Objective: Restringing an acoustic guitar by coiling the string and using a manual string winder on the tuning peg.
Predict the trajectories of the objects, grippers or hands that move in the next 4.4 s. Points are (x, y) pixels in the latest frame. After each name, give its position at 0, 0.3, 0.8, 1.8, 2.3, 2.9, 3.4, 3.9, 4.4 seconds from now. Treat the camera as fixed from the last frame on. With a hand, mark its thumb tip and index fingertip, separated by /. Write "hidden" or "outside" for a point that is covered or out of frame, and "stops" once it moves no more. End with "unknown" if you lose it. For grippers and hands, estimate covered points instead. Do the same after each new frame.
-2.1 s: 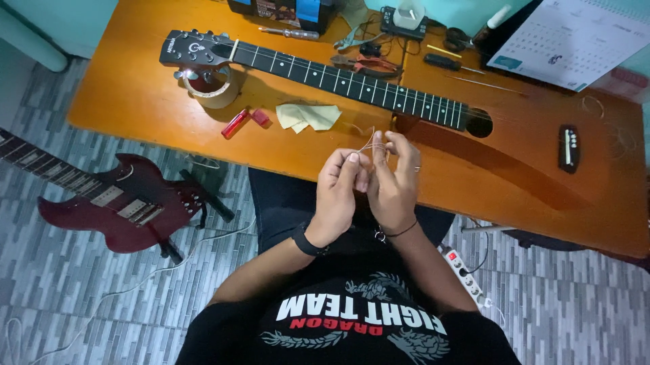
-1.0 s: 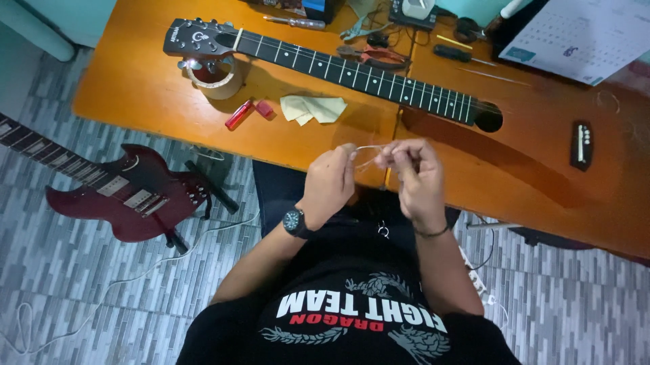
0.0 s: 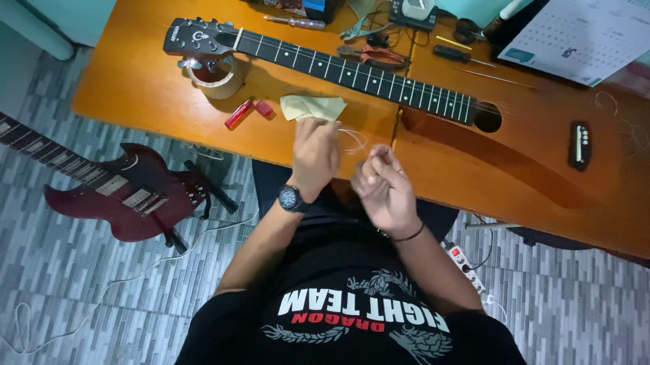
coiled guitar string: (347, 141) (356, 152) (356, 142) (362, 144) (375, 150) (364, 137) (359, 146) (362, 144) (357, 147)
left hand: (330, 131)/(337, 123) (343, 135)/(355, 135) (344, 131)/(351, 128) (346, 131)/(357, 130) (369, 151)/(373, 152) (345, 126)/(352, 130) (339, 133)/(350, 134) stops
right hand: (374, 163)/(372, 153) (381, 141)/(376, 138) (367, 150)/(361, 150) (356, 169)/(381, 157) (372, 152)/(371, 139) (370, 155)/(365, 159) (372, 162)/(370, 156) (379, 146)/(374, 143) (372, 161)/(370, 150)

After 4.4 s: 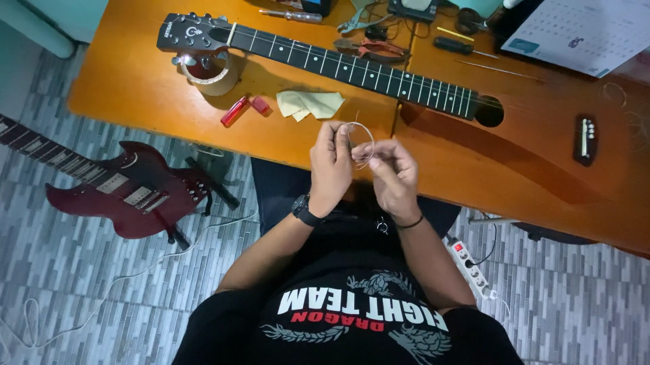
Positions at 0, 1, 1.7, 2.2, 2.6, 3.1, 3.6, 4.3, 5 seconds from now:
coiled guitar string: (354, 143) (356, 151) (368, 143) (367, 148) (358, 170) (346, 156) (339, 155) (344, 157) (359, 163)
left hand: (341, 129)/(351, 130) (345, 135)/(355, 137) (348, 143)/(356, 145) (350, 156)/(357, 156) (349, 188)/(358, 185) (340, 157)/(330, 156) (320, 144)/(313, 150) (337, 151)/(333, 155) (340, 168)/(350, 167)
right hand: (370, 158)/(367, 146) (354, 175)/(357, 156) (383, 143)/(377, 144) (379, 146)/(376, 144) (366, 157)/(362, 155) (363, 162)/(354, 155) (359, 163)/(349, 160) (357, 167)/(355, 161) (360, 167)/(359, 163)

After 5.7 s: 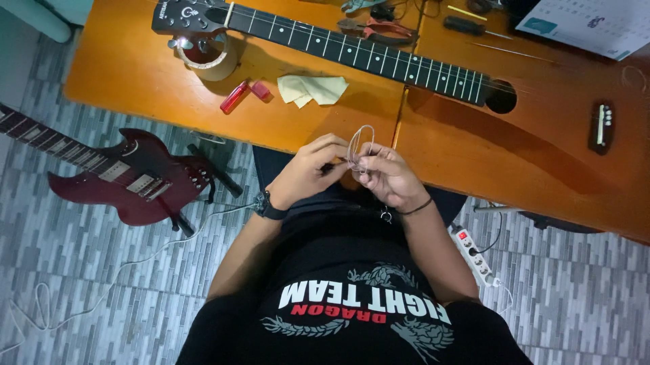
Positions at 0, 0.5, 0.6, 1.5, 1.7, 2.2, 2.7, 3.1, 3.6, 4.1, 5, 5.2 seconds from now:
coiled guitar string: (361, 145) (365, 153) (361, 156) (351, 136) (346, 132) (346, 133) (346, 135) (338, 138) (344, 132) (349, 126) (328, 86) outside
left hand: (354, 163)/(354, 161) (337, 157)/(332, 161) (349, 161)/(335, 160) (337, 138)/(342, 152) (332, 130)/(332, 148) (331, 133)/(341, 140) (338, 137)/(339, 148) (330, 132)/(333, 144) (331, 127)/(338, 136) (342, 134)/(345, 142) (305, 119)/(304, 110) (275, 97)/(275, 112)
right hand: (360, 160)/(360, 157) (358, 152)/(360, 148) (356, 154)/(357, 151) (367, 133)/(372, 134) (361, 132)/(366, 131) (356, 140)/(365, 137) (355, 151)/(344, 134) (364, 152)/(355, 157) (373, 141)/(381, 133) (361, 137)/(364, 129) (351, 80)/(347, 66) outside

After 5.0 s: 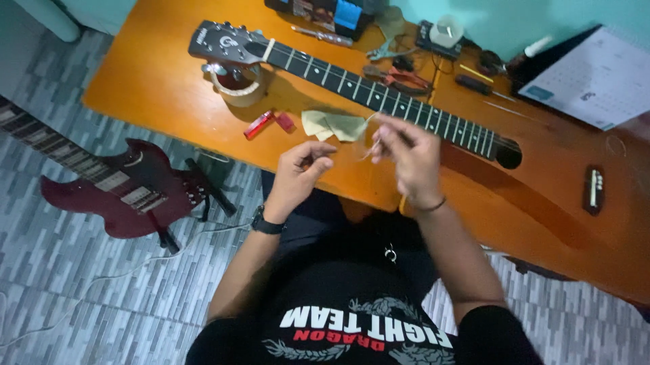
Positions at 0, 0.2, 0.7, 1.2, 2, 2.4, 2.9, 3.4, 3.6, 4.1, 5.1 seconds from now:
coiled guitar string: (372, 136) (343, 23) outside outside hidden hidden hidden hidden hidden outside outside
red string winder: (267, 123) (267, 123) (267, 123) (267, 123) (267, 123) (267, 123) (267, 123) (267, 123) (292, 129) (316, 157) outside
left hand: (335, 159)/(335, 150) (306, 134)/(303, 147) (308, 134)/(296, 151) (307, 135)/(302, 149) (311, 137)/(301, 151) (315, 140)/(311, 152) (324, 145)/(317, 149) (293, 142)/(297, 99) (293, 136)/(297, 119) (300, 158)/(309, 151) (206, 14)/(205, 16)
right hand: (384, 128)/(381, 116) (362, 22)/(356, 14) outside outside outside (489, 164)/(488, 157) (447, 176)/(450, 169) (367, 173)/(364, 164) (317, 157)/(314, 141) (314, 150)/(303, 142) outside

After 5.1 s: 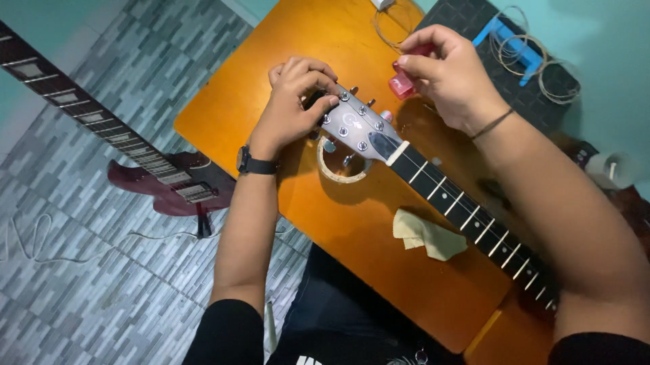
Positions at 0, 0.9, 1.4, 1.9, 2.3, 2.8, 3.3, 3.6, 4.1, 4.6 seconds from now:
red string winder: (406, 75) (362, 77) (374, 80) (366, 94) (358, 77) (364, 89) (347, 80) (361, 87) (348, 79) (363, 91)
left hand: (337, 96)/(335, 97) (322, 84)/(323, 81) (312, 80)/(316, 80) (311, 81)/(311, 84) stops
right hand: (399, 63)/(405, 49) (370, 66)/(372, 56) (370, 82)/(377, 50) (370, 95)/(369, 91) (349, 73)/(348, 65) (372, 82)/(372, 88) (337, 60)/(339, 63) (359, 81)/(362, 89) (333, 58)/(338, 63) (370, 81)/(372, 92)

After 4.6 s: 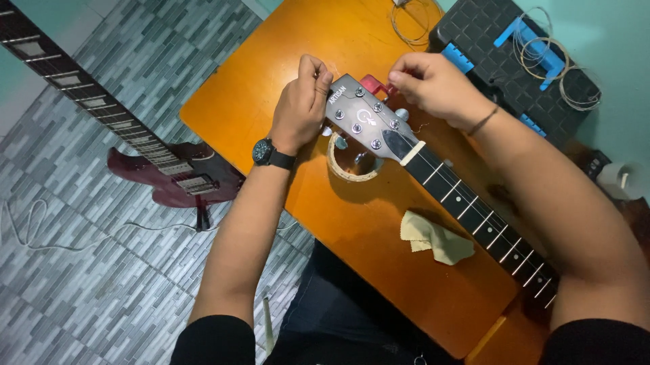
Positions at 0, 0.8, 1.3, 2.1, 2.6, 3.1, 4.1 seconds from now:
red string winder: (380, 86) (378, 87) (364, 78) (363, 77) (378, 79) (375, 86) (378, 87)
right hand: (389, 77)/(390, 88) (384, 80)/(388, 90) (355, 54)/(356, 61) (350, 53)/(356, 64) (378, 61)/(380, 74) (380, 77)/(382, 87) (389, 75)/(391, 87)

